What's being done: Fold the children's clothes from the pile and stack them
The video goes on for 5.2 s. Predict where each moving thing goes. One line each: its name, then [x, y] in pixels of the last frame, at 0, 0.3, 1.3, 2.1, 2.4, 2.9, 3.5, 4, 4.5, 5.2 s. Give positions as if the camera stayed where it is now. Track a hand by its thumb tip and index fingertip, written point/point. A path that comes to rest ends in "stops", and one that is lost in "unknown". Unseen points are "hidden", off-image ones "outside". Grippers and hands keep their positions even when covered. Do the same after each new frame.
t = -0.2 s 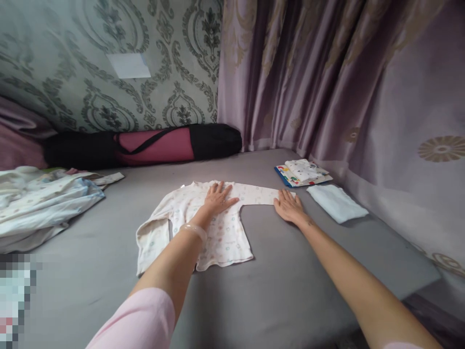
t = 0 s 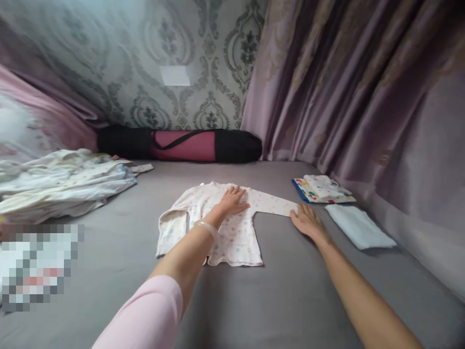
white patterned long-sleeve child's shirt: [227, 223] [222, 222] [221, 223] [217, 220] [219, 218] [222, 218] stops
left hand: [248, 205]/[245, 191] [212, 196]/[211, 185] [171, 222]/[160, 228] [172, 235]/[162, 239] [139, 220]/[147, 214] [122, 207]/[137, 194] [127, 205]/[121, 212] [124, 196]/[124, 199] [124, 201]/[120, 200] [188, 195]/[184, 188]
right hand: [293, 211]/[299, 206] [275, 199]/[277, 192] [204, 196]/[206, 187] [193, 195]/[195, 188] [192, 195]/[195, 188] [187, 198]/[195, 188] unknown

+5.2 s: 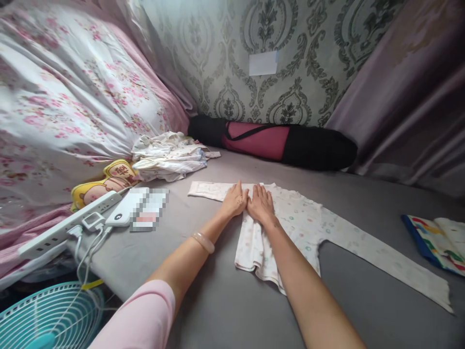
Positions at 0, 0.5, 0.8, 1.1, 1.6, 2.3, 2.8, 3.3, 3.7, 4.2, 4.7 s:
left hand: [247, 192]/[244, 183] [225, 192]/[213, 179] [215, 188]/[206, 178] [213, 189]/[211, 182] [213, 188]/[206, 180] [245, 264]/[248, 247] [239, 274]/[245, 274] [221, 251]/[230, 254] [226, 257]/[219, 260] [275, 218]/[281, 213] [273, 267]/[276, 241]

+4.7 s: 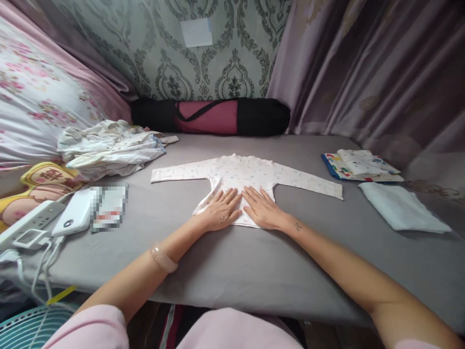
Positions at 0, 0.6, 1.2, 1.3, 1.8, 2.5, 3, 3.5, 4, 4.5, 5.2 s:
left hand: [242, 211]/[242, 195] [243, 218]/[242, 220] [280, 187]/[278, 185] [279, 186]/[277, 185] [278, 180]/[278, 183] [264, 194]/[264, 194] [264, 253]/[283, 241] [221, 209]/[226, 209] [209, 182]/[207, 187] [213, 180]/[211, 183] [212, 190]/[212, 188]
right hand: [245, 208]/[242, 192] [254, 259]/[245, 233] [286, 219]/[284, 225] [284, 220]/[283, 226] [284, 220]/[280, 220] [269, 177]/[262, 173] [255, 202]/[252, 187] [269, 230]/[258, 212] [207, 221]/[208, 224] [200, 216]/[198, 216] [212, 186]/[209, 194]

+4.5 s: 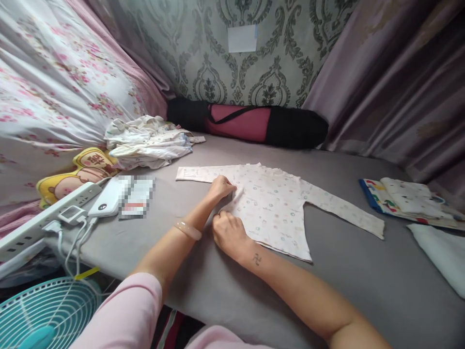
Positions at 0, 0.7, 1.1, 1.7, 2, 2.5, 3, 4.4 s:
left hand: [236, 189]/[233, 190] [234, 200]/[234, 197] [222, 228]/[231, 219] [207, 225]/[210, 225] [226, 205]/[231, 201] [250, 222]/[251, 204] [233, 225]/[239, 208] [301, 199]/[301, 184]
right hand: [219, 225]/[216, 224] [236, 197]/[231, 204] [240, 191]/[245, 180] [211, 246]/[208, 222] [243, 229]/[228, 226] [268, 224]/[268, 207] [294, 245]/[286, 225] [371, 216]/[378, 220]

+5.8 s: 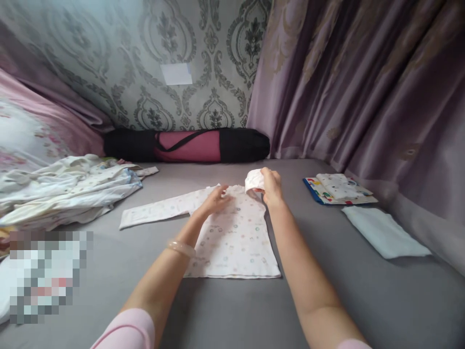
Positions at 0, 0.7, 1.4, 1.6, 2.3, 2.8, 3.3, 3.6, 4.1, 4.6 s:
left hand: [231, 197]/[230, 187] [212, 190]/[211, 190] [217, 199]/[218, 192] [221, 200]/[215, 191] [208, 221]/[204, 211] [195, 228]/[192, 216] [192, 229]/[189, 217] [193, 229]/[189, 216] [183, 220]/[183, 214] [162, 210]/[168, 206]

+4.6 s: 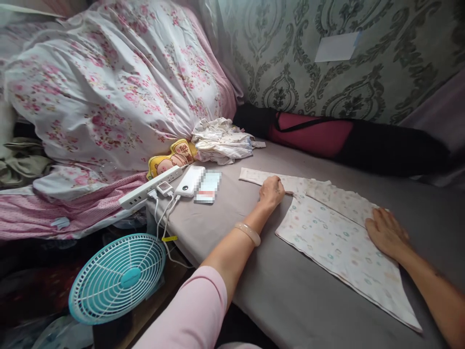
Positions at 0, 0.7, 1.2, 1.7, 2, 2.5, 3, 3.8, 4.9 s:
white patterned long-sleeve child's shirt: [343, 233] [338, 232] [333, 232] [330, 230] [343, 229] [356, 234] [337, 234] [332, 233] [329, 233]
left hand: [278, 182]/[280, 181] [252, 172]/[246, 169] unknown
right hand: [369, 217]/[373, 210] [303, 195]/[305, 185] [303, 188]/[306, 181] [296, 188]/[303, 180] [294, 189]/[302, 179] [347, 189]/[337, 188] unknown

